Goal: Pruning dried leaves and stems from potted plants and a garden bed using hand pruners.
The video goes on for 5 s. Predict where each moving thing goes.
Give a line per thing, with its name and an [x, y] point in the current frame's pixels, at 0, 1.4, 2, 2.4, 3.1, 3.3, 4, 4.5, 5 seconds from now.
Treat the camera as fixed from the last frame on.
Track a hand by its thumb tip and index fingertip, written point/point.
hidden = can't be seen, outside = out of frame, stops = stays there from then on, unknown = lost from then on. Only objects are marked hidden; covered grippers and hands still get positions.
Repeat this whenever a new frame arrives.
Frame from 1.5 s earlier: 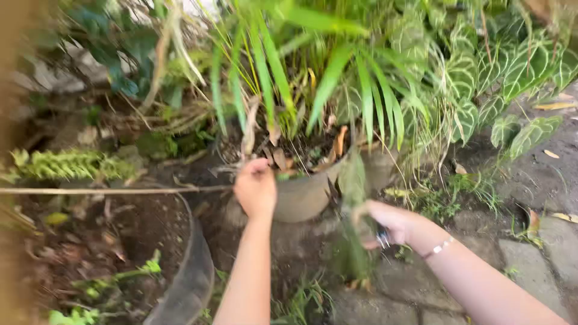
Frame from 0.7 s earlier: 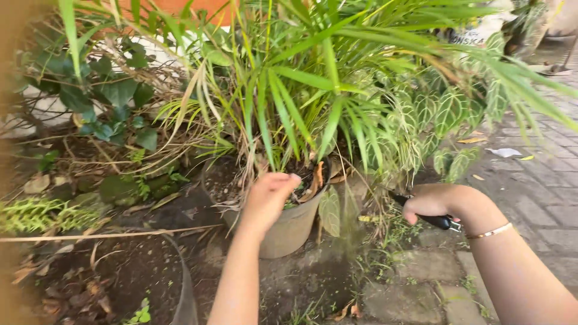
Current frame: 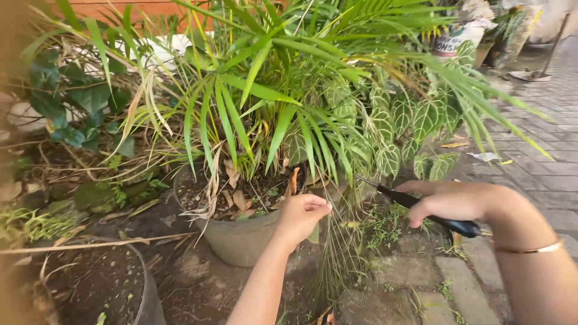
black-handled hand pruners: [417, 205] [352, 202] [330, 180] [328, 175] [328, 194] [335, 201] [333, 190] [336, 190] [327, 204]
bunch of dried palm fronds and stems: [336, 239] [277, 293] [293, 292] [301, 296] [286, 300] [270, 295] [169, 229] [203, 213] [200, 205]
left hand: [329, 206]/[328, 206] [284, 258]/[286, 256] [300, 267]/[303, 265] [310, 272]/[310, 270] [296, 286]/[298, 285] [282, 272]/[292, 264] [234, 190]/[234, 195] [255, 167]/[253, 167] [238, 171]/[234, 174]
right hand: [411, 224]/[399, 191] [345, 207]/[342, 208] [334, 180]/[328, 182] [333, 177]/[328, 184] [327, 203]/[322, 199] [341, 211]/[329, 201] [341, 205]/[322, 189] [345, 200]/[325, 186] [340, 217]/[320, 204]

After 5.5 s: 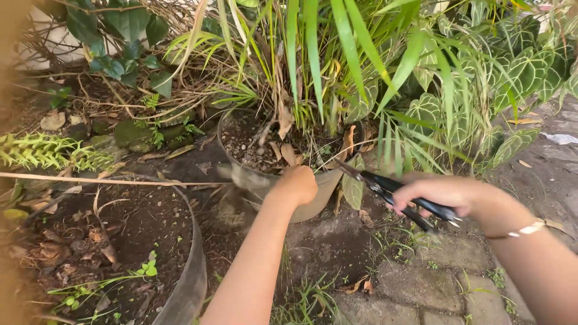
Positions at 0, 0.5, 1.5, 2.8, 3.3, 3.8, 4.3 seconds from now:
black-handled hand pruners: [396, 193] [363, 170] [350, 157] [353, 184] [353, 189] [338, 186] [339, 187]
bunch of dried palm fronds and stems: [275, 188] [272, 187] [265, 186] [315, 256] [304, 238] [310, 232] [314, 224]
left hand: [307, 185]/[306, 186] [307, 193]/[308, 195] [290, 195]/[289, 195] [337, 240]/[344, 253] [329, 193]/[332, 190] [328, 180]/[323, 174] [321, 172]/[320, 173]
right hand: [396, 205]/[391, 201] [355, 168]/[354, 176] [345, 156]/[342, 159] [366, 208]/[336, 186] [360, 229]/[338, 192] [337, 212]/[326, 184] [340, 208]/[328, 182]

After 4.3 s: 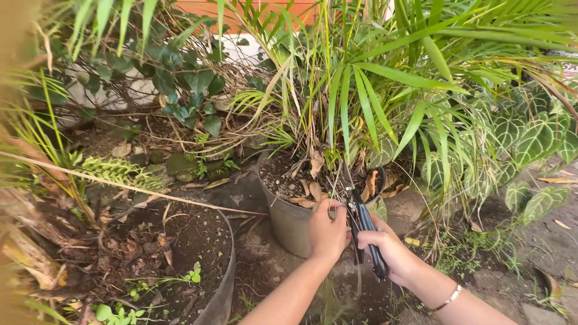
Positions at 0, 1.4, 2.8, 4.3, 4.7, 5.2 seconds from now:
black-handled hand pruners: [359, 221] [330, 192] [354, 196] [349, 202] [340, 197] [316, 216]
bunch of dried palm fronds and stems: [336, 253] [260, 195] [234, 179] [238, 216] [229, 211] [250, 223]
left hand: [344, 207]/[344, 208] [263, 159]/[270, 159] [238, 137]/[243, 136] [267, 199]/[266, 208] [256, 194]/[245, 205] [271, 188]/[258, 203]
right hand: [360, 239]/[350, 217] [326, 212]/[323, 187] [355, 214]/[346, 200] [349, 208]/[335, 210] [342, 212]/[327, 200] [332, 242]/[305, 216]

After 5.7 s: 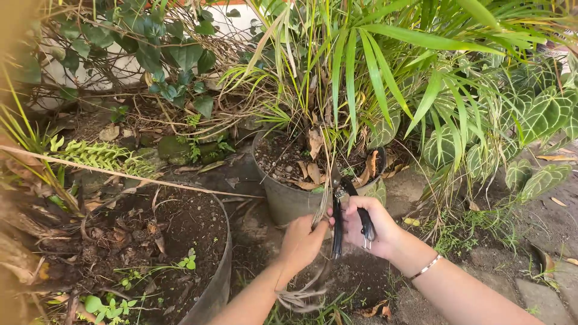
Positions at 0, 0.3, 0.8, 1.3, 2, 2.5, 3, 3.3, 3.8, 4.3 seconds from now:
black-handled hand pruners: [346, 206] [338, 206] [358, 181] [357, 176] [347, 183] [346, 192] [365, 189] [347, 184] [347, 196] [359, 191]
bunch of dried palm fronds and stems: [309, 244] [300, 241] [233, 173] [271, 134] [245, 142] [204, 160] [213, 203] [244, 267] [255, 283] [233, 293]
left hand: [325, 220]/[329, 222] [316, 222]/[315, 229] [218, 149]/[235, 162] [292, 91]/[276, 84] [246, 122]/[244, 118] [191, 142]/[189, 147] [213, 199]/[201, 196] [281, 271]/[279, 259] outside [277, 322]/[275, 307]
right hand: [348, 210]/[343, 209] [339, 215]/[319, 205] [361, 193]/[343, 183] [360, 187]/[341, 178] [348, 196]/[329, 188] [346, 204]/[333, 196] [364, 202]/[348, 189] [346, 207]/[335, 175] [345, 215]/[340, 198] [354, 199]/[344, 198]

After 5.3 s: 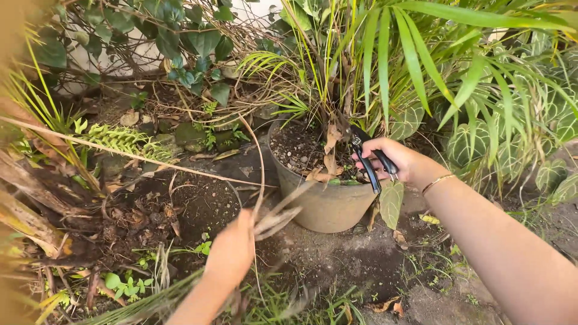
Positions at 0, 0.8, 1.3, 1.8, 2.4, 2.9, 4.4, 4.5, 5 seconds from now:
black-handled hand pruners: [363, 152] [366, 155] [353, 150] [350, 143] [352, 158] [386, 178] [383, 157] [386, 158] [362, 186]
bunch of dried palm fronds and stems: [235, 244] [193, 194] [184, 199] [187, 203] [161, 215] [204, 160] [249, 56] [249, 46] [234, 130]
left hand: [251, 225]/[247, 221] [173, 150]/[175, 156] [155, 156]/[169, 170] [164, 158]/[183, 178] [128, 163]/[152, 186] [208, 118]/[223, 142] [266, 1]/outside [277, 1]/outside [227, 93]/[224, 94]
right hand: [364, 154]/[354, 155] [364, 153]/[356, 155] [351, 144]/[346, 147] [346, 138]/[343, 142] [341, 152]/[344, 158] [383, 185]/[370, 182] [376, 156]/[357, 154] [380, 158]/[361, 156] [353, 183]/[341, 181]

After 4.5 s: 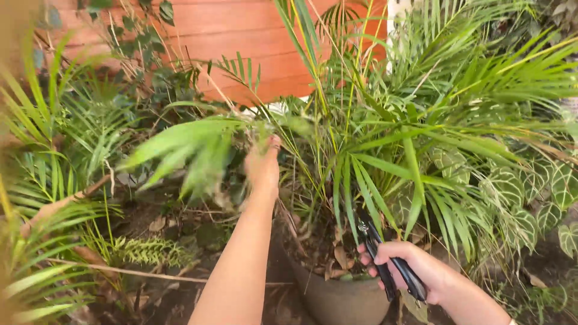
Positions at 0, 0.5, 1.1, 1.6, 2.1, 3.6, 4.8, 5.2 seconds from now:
black-handled hand pruners: [383, 255] [369, 282] [345, 240] [349, 245] [350, 241] [441, 279] [444, 290] [465, 316]
bunch of dried palm fronds and stems: [260, 172] [252, 240] [248, 269] [246, 271] [254, 291] [249, 244] [377, 300] [400, 304]
left hand: [278, 142]/[271, 139] [245, 211]/[243, 211] [239, 237]/[240, 236] [232, 239]/[230, 236] [234, 264]/[235, 255] [248, 225]/[254, 224] [383, 272]/[385, 266] [403, 261]/[409, 265]
right hand: [377, 256]/[362, 253] [361, 280]/[351, 278] [345, 241]/[335, 247] [347, 244]/[338, 250] [346, 236]/[338, 243] [434, 277]/[417, 277] outside/[452, 299] outside/[463, 311]

